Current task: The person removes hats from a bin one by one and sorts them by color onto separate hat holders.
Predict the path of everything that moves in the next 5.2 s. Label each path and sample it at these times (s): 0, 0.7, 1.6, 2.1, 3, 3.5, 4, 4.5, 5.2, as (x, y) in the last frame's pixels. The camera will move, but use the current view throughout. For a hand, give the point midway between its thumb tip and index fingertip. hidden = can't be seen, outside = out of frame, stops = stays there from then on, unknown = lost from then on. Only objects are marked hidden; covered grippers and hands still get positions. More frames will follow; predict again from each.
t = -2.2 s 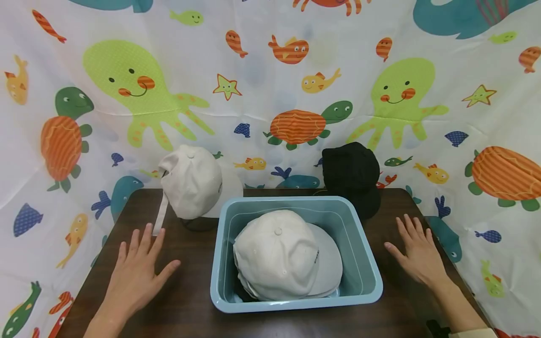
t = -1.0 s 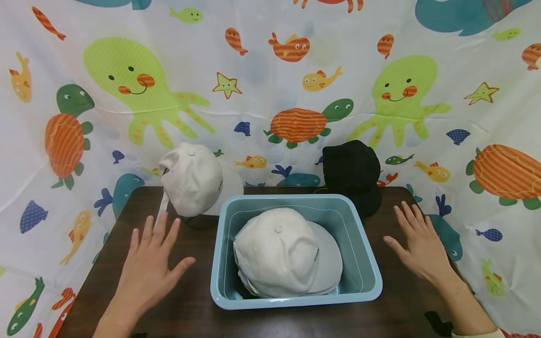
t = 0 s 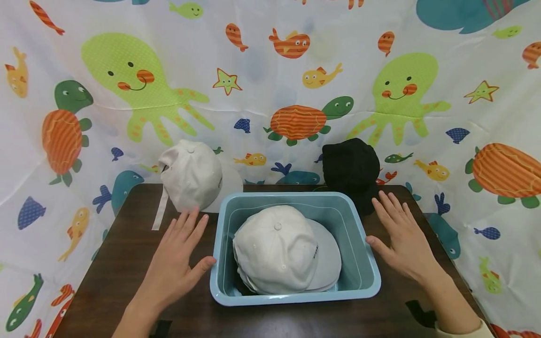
left hand: (205, 237) (217, 242) stops
right hand: (366, 218) (345, 221) (321, 228) (306, 235) (289, 242) (284, 240) (285, 240) (288, 238) (297, 230)

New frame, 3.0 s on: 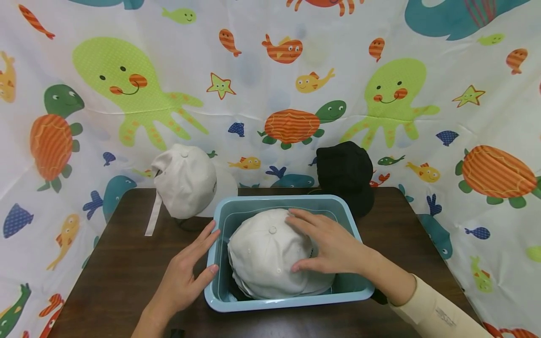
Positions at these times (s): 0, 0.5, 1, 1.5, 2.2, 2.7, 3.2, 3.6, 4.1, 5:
white baseball cap with black lettering: (276, 253) (276, 253) (275, 253) (275, 253) (277, 251) (280, 247) (283, 240) (286, 227) (285, 202) (259, 170)
right hand: (284, 245) (279, 244) (280, 243) (283, 242) (292, 233) (298, 226) (302, 213) (306, 197) (306, 171) (280, 139)

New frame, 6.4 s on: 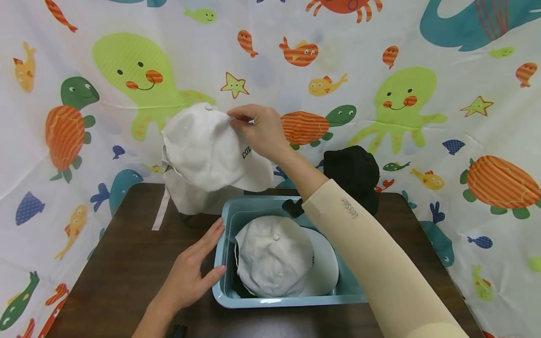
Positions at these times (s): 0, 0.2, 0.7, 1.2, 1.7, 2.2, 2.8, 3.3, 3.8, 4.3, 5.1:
white baseball cap with black lettering: (211, 149) (205, 153) (198, 163) (195, 173) stops
right hand: (224, 118) (217, 123) (207, 133) (201, 148) (205, 155) (211, 145) (237, 149) (266, 163) (277, 193) (282, 229) (283, 253)

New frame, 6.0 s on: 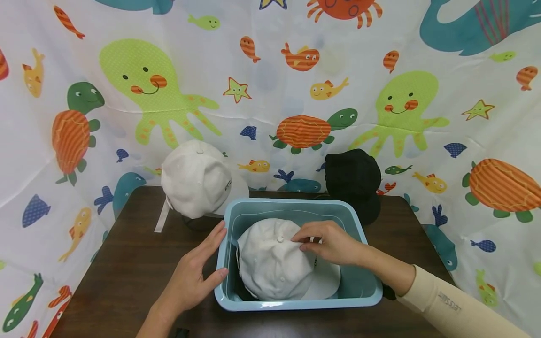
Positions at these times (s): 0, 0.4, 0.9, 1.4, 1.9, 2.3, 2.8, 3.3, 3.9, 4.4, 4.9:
white baseball cap with small dark logo: (282, 260) (285, 256) (287, 252) (291, 247) (295, 239) (295, 232) (291, 218) (281, 208) (266, 185) (252, 167) (232, 153)
right hand: (292, 247) (299, 237) (303, 232) (309, 224) (312, 212) (313, 202) (312, 193) (302, 179) (286, 156) (268, 136) (252, 121)

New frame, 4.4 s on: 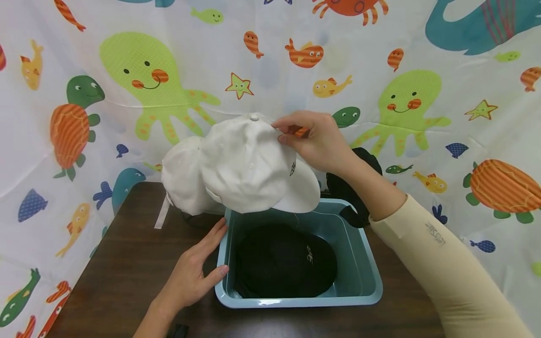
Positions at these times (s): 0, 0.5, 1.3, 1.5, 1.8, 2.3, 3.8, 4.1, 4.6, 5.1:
white baseball cap with small dark logo: (254, 164) (234, 150) (216, 142) (212, 145) (206, 148) (203, 154) (199, 172) stops
right hand: (271, 133) (255, 118) (235, 114) (229, 116) (222, 119) (219, 128) (212, 153) (213, 156) (219, 145) (232, 140)

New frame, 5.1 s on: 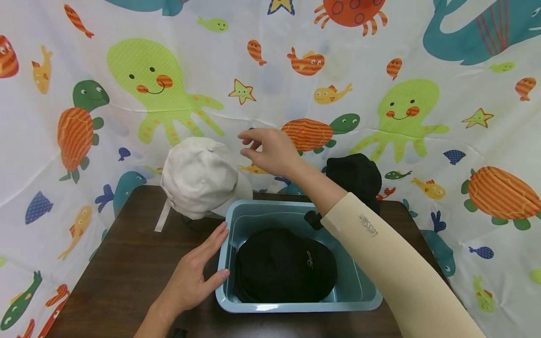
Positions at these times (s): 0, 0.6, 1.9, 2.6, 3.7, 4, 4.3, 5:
right hand: (234, 145) (264, 158) (294, 225) (290, 244) (285, 255) (285, 256) stops

